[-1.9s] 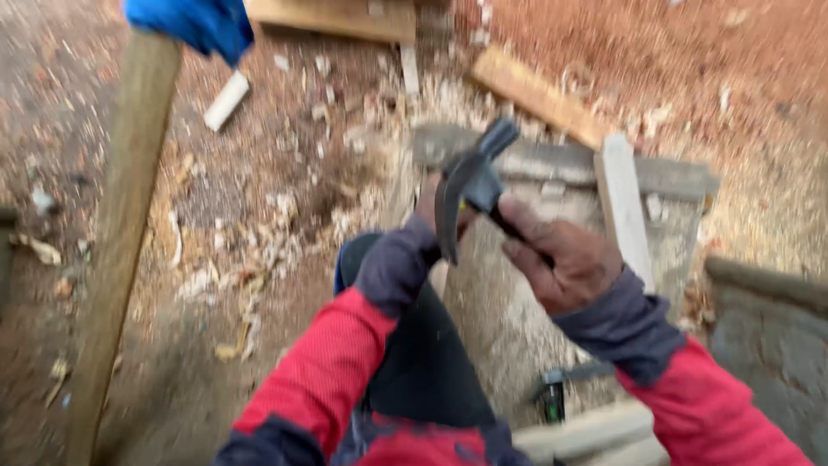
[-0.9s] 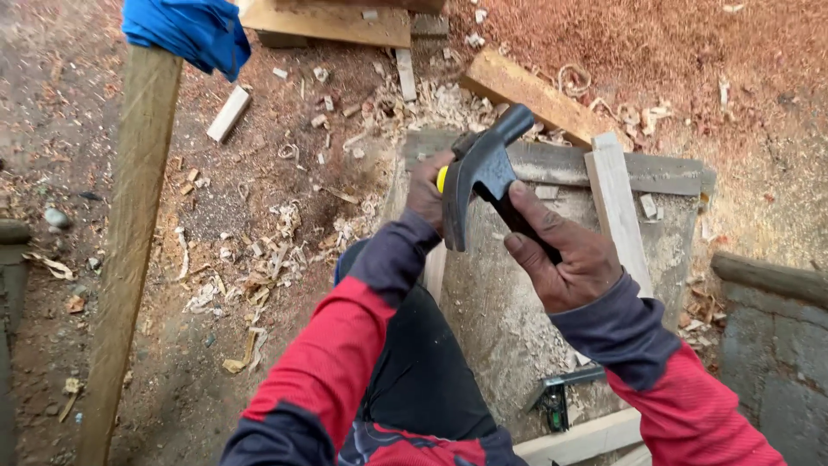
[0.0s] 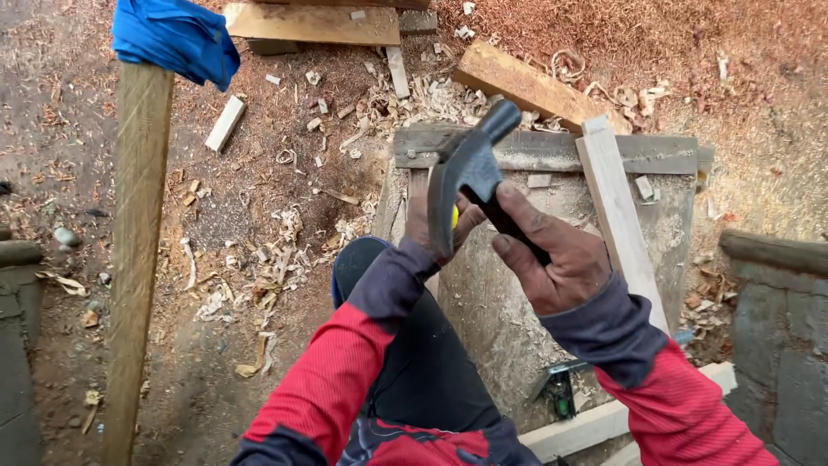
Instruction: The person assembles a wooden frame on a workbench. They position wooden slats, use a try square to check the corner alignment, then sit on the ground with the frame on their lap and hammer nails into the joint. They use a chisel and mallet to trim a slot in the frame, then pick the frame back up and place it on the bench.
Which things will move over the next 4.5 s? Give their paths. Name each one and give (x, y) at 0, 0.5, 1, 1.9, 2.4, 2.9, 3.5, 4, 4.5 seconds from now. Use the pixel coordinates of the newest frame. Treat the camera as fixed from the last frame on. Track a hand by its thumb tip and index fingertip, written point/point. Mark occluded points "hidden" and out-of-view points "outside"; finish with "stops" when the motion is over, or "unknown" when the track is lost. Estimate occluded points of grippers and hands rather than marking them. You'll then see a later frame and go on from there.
claw hammer with dark handle: (492, 205) (577, 271) (575, 282) (546, 223) (514, 216) (501, 221) (564, 221) (566, 230) (560, 215)
yellow-handled chisel: (453, 217) (476, 118) (475, 170) (484, 194) (467, 205) (476, 188) (490, 163) (492, 175) (500, 187)
left hand: (484, 204)/(469, 181) (520, 118)/(498, 119) (523, 190)/(480, 185) (518, 216)/(518, 196) (493, 218)/(493, 199) (482, 214)/(476, 206) (524, 194)/(497, 182) (525, 195)/(494, 184) (530, 213)/(534, 191)
right hand: (503, 245)/(506, 190) (567, 308)/(603, 262) (571, 318)/(600, 271) (549, 266)/(564, 217) (525, 259)/(530, 212) (512, 263)/(515, 214) (568, 270)/(586, 222) (567, 272)/(584, 224) (563, 258)/(579, 209)

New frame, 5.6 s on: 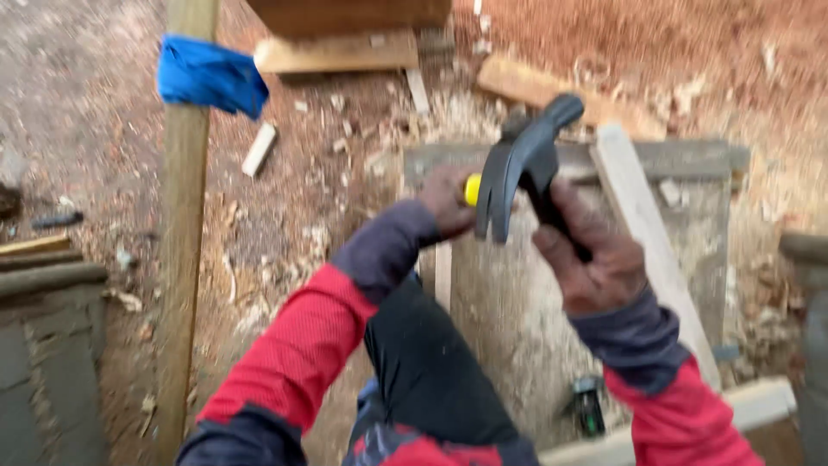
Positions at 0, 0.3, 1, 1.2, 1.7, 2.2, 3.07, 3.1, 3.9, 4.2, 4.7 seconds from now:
claw hammer with dark handle: (537, 189) (535, 192) (510, 209) (498, 212) (480, 212) (476, 208) (536, 200) (535, 199) (533, 202) (532, 202) (524, 185)
yellow-handled chisel: (472, 190) (475, 177) (471, 202) (470, 208) (454, 210) (452, 205) (461, 159) (461, 160) (468, 162) (470, 157) (481, 170)
left hand: (498, 202)/(501, 180) (513, 200)/(516, 178) (497, 210)/(493, 197) (493, 197)/(495, 177) (486, 205)/(483, 158) (481, 199)/(480, 152) (499, 181)/(464, 173) (499, 181)/(464, 173) (503, 184)/(468, 174) (503, 183)/(469, 167) (494, 193)/(496, 170)
right hand: (542, 236)/(558, 184) (538, 240)/(554, 184) (520, 246)/(524, 197) (512, 246)/(515, 200) (497, 244)/(499, 197) (493, 241)/(494, 194) (540, 247)/(559, 191) (539, 248)/(559, 192) (536, 246)/(553, 192) (535, 249)/(551, 194) (524, 228)/(535, 172)

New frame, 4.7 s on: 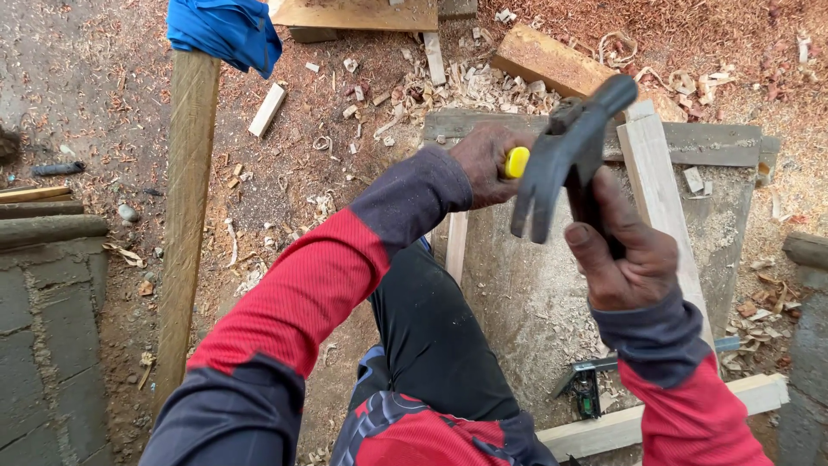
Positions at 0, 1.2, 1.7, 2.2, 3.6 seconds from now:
claw hammer with dark handle: (580, 185) (536, 196) (548, 270) stops
yellow-handled chisel: (515, 163) (477, 188) (486, 274) (463, 302) (463, 302)
left hand: (529, 189)/(535, 165) (513, 216)/(504, 195) (510, 344)/(512, 334) (499, 407)/(505, 367) unknown
right hand: (571, 229)/(593, 172) (538, 225)/(555, 185) (603, 316)/(610, 314) (639, 438)/(652, 432) unknown

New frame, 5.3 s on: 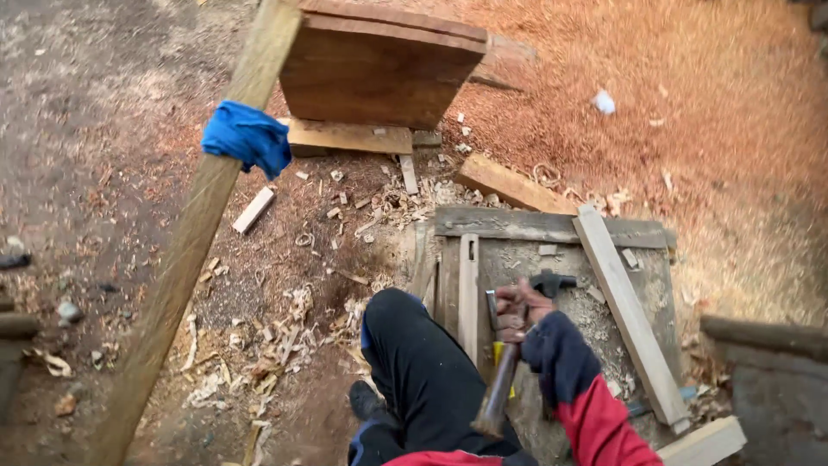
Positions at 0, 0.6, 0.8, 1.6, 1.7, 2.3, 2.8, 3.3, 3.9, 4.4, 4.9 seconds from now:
claw hammer with dark handle: (549, 293) (546, 314) (545, 317) (614, 332) (614, 332) (596, 296) (532, 241) (593, 256) (559, 287) stops
wooden-handled chisel: (506, 362) (489, 172) (509, 160) (534, 255) (534, 251) (527, 243) (505, 231) (504, 233) (499, 226) (478, 179) (496, 169)
left hand: outside/(335, 433) (505, 169)/(499, 141) (522, 156)/(521, 142) (544, 281)/(565, 262) (541, 267)/(568, 251) (543, 250)/(542, 233) (521, 243)/(517, 233) (521, 242)/(516, 227) (527, 237)/(502, 230) (505, 154)/(489, 168) (525, 154)/(504, 169)
right hand: (520, 288)/(500, 301) (529, 318)/(548, 316) (536, 330)/(550, 324) (599, 350)/(592, 334) (599, 345)/(597, 328) (600, 310)/(589, 292) (538, 261)/(547, 261) (592, 261)/(569, 251) (560, 268)/(553, 292) stops

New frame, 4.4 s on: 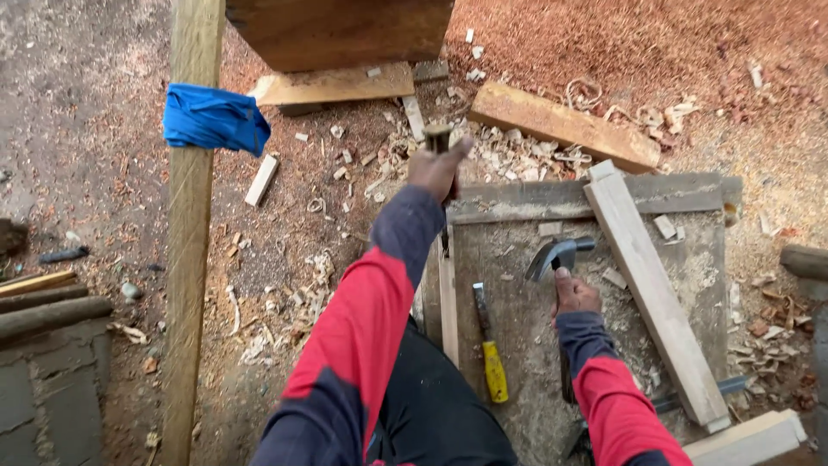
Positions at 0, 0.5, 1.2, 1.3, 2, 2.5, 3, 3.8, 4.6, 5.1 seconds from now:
claw hammer with dark handle: (564, 291) (569, 290) (569, 293) (567, 290) (566, 300) (574, 302) (574, 300) (575, 300) (576, 297) (590, 278)
wooden-handled chisel: (440, 181) (440, 187) (479, 254) (479, 248) (450, 190) (473, 179) (462, 195) (447, 199) (452, 208) (472, 234)
left hand: (471, 144)/(455, 161) (476, 163)/(455, 181) (501, 257)/(489, 245) (504, 255)/(491, 242) (475, 160)/(466, 165) (504, 165)/(494, 161) (489, 190)/(477, 186) (479, 162)/(465, 179) (482, 199)/(471, 211) (508, 240)/(490, 249)
right hand: (562, 270)/(558, 297) (565, 269)/(563, 297) (565, 271)/(560, 299) (564, 269)/(558, 296) (564, 276)/(558, 302) (570, 280)/(566, 308) (571, 278)/(566, 307) (572, 276)/(566, 305) (571, 276)/(567, 304) (591, 263)/(581, 285)

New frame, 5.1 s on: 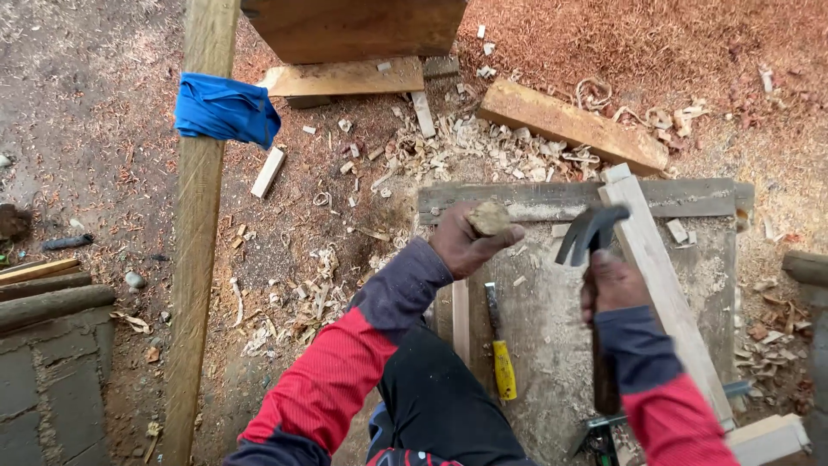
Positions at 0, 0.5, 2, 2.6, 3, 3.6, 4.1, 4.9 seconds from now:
claw hammer with dark handle: (599, 272) (533, 253) (492, 302) (508, 309) (544, 318) (578, 301) (571, 294) (574, 290)
wooden-handled chisel: (483, 225) (472, 237) (457, 274) (471, 258) (463, 295) (460, 324) (402, 254) (474, 302)
left hand: (519, 232)/(499, 241) (506, 256)/(510, 235) (496, 278)/(487, 270) (486, 279)/(489, 266) (505, 302)/(493, 278) (486, 352)/(481, 341) (459, 247)/(443, 247) (494, 291)/(491, 287)
right hand: (600, 257)/(589, 279) (540, 274)/(548, 281) (495, 329)/(519, 322) (491, 315)/(509, 309) (545, 304)/(537, 313) (571, 280)/(568, 308) (569, 270)/(570, 294) (568, 269)/(568, 298)

